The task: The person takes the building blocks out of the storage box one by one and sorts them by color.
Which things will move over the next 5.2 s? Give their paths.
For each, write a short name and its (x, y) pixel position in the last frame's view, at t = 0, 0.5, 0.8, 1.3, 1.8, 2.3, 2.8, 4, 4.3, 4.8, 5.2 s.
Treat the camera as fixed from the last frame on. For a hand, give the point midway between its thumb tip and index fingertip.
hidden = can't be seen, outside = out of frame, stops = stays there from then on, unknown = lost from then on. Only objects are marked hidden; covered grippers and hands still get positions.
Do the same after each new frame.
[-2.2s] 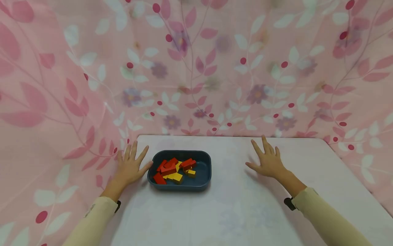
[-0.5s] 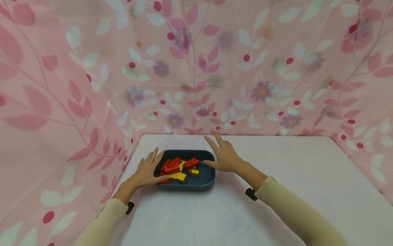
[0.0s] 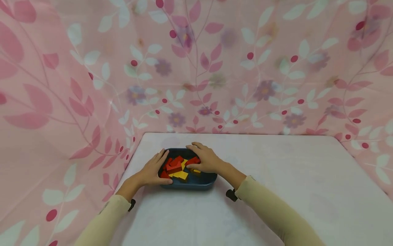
red arch block: (174, 168) (174, 168) (174, 168) (175, 168) (175, 166) (180, 164) (189, 162) (192, 161) (198, 156) (216, 149) (223, 150)
right hand: (184, 158) (178, 164) (175, 169) (172, 171) (174, 169) (179, 166) (183, 164) (188, 165) (194, 159) (214, 151) (222, 152)

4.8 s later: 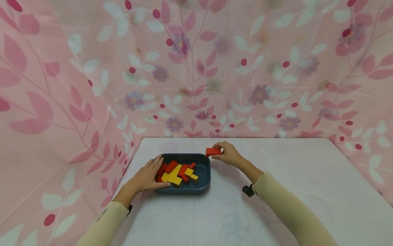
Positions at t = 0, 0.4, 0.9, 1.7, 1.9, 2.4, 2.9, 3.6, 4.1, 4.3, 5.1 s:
red arch block: (213, 152) (220, 153) (220, 156) stops
right hand: (211, 154) (219, 154) (219, 158) (221, 157) (221, 158) (220, 158) (220, 158) (220, 158) (221, 157) (220, 157) (225, 149)

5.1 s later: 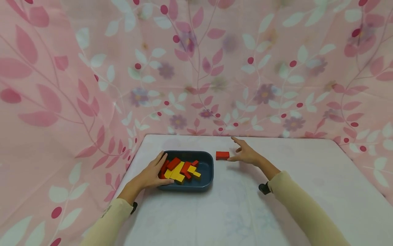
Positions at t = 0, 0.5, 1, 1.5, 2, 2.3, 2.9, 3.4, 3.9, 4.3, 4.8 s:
right hand: (228, 148) (224, 144) (213, 149) (194, 157) (179, 163) (177, 163) (172, 164) (170, 166) (170, 166) (170, 168) (172, 170)

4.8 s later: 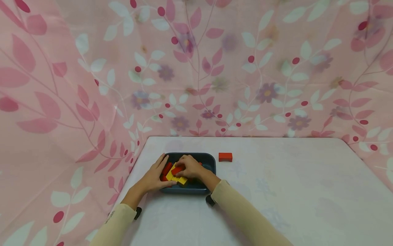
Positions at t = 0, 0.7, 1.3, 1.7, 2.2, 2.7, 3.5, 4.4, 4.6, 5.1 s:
red rectangular block: (177, 170) (178, 169) (178, 168) (177, 165) (176, 167) (180, 162) (206, 155) (236, 152) (242, 152) (242, 158)
right hand: (173, 172) (175, 171) (174, 170) (174, 167) (173, 168) (177, 164) (202, 157) (235, 154) (240, 155) (240, 160)

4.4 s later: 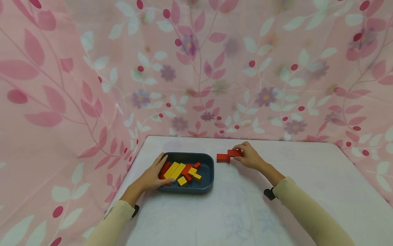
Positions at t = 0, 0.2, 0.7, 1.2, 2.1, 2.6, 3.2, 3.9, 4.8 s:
right hand: (233, 155) (238, 156) (238, 161) (239, 161) (238, 161) (238, 161) (238, 160) (235, 152) (191, 166)

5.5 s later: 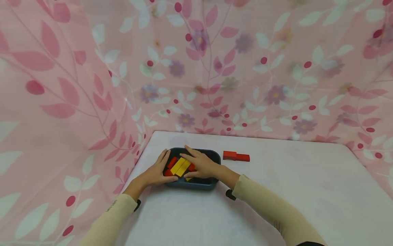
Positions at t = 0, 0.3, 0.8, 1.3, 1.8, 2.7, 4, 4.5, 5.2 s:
red rectangular block: (172, 163) (172, 163) (172, 163) (172, 167) (171, 169) (175, 160) (182, 160) (193, 157) (213, 153)
right hand: (181, 167) (176, 167) (170, 166) (170, 167) (169, 169) (172, 158) (180, 163) (190, 159) (210, 155)

